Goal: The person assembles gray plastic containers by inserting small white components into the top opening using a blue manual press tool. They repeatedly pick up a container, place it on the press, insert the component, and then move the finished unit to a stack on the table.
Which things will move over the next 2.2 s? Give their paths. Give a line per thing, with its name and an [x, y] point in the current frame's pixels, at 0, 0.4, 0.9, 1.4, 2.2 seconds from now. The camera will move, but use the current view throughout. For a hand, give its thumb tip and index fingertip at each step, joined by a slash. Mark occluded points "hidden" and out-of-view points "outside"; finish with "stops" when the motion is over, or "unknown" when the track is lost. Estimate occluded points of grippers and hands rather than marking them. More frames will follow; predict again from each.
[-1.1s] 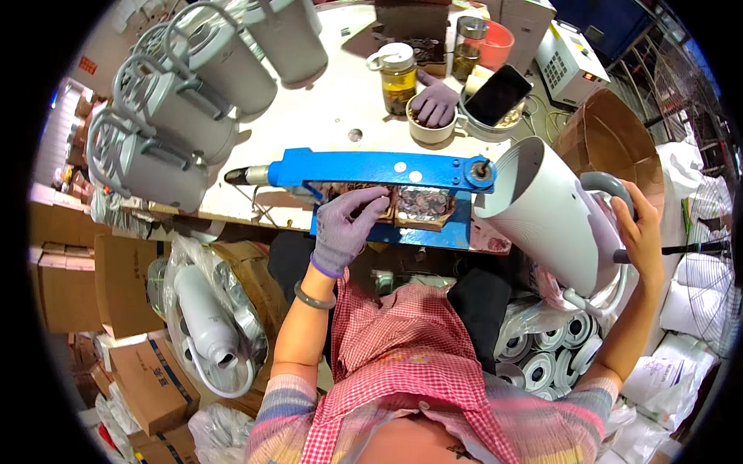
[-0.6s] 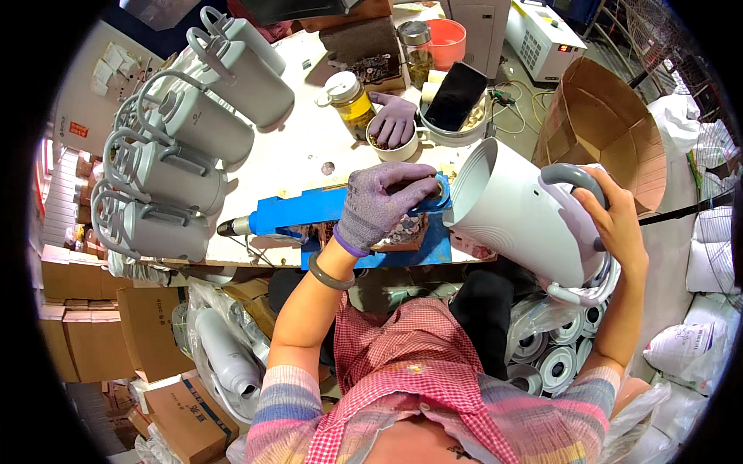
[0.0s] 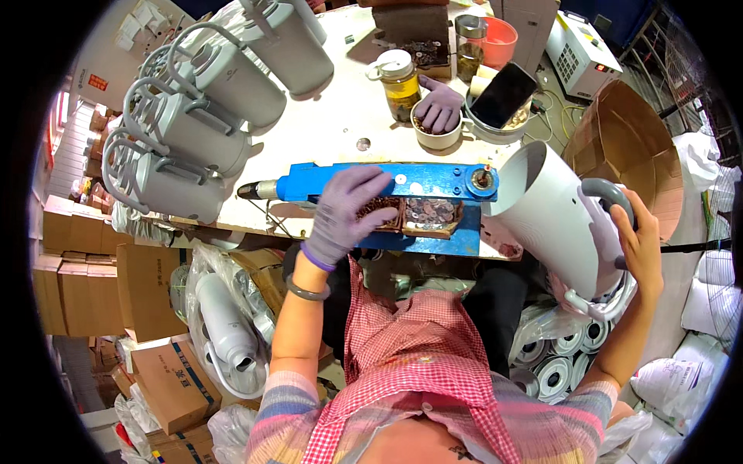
gray plastic jug with dark handle: [560, 223] [561, 230] [565, 231] [563, 224] [520, 175]
left hand: [397, 209]/[394, 168] [407, 193]/[408, 177] [473, 176]/[485, 158] [472, 173]/[475, 152] [434, 178]/[440, 164]
right hand: [614, 204]/[613, 192] [623, 219]/[623, 208] [614, 224]/[617, 215] [616, 220]/[619, 211] [526, 139]/[548, 137]

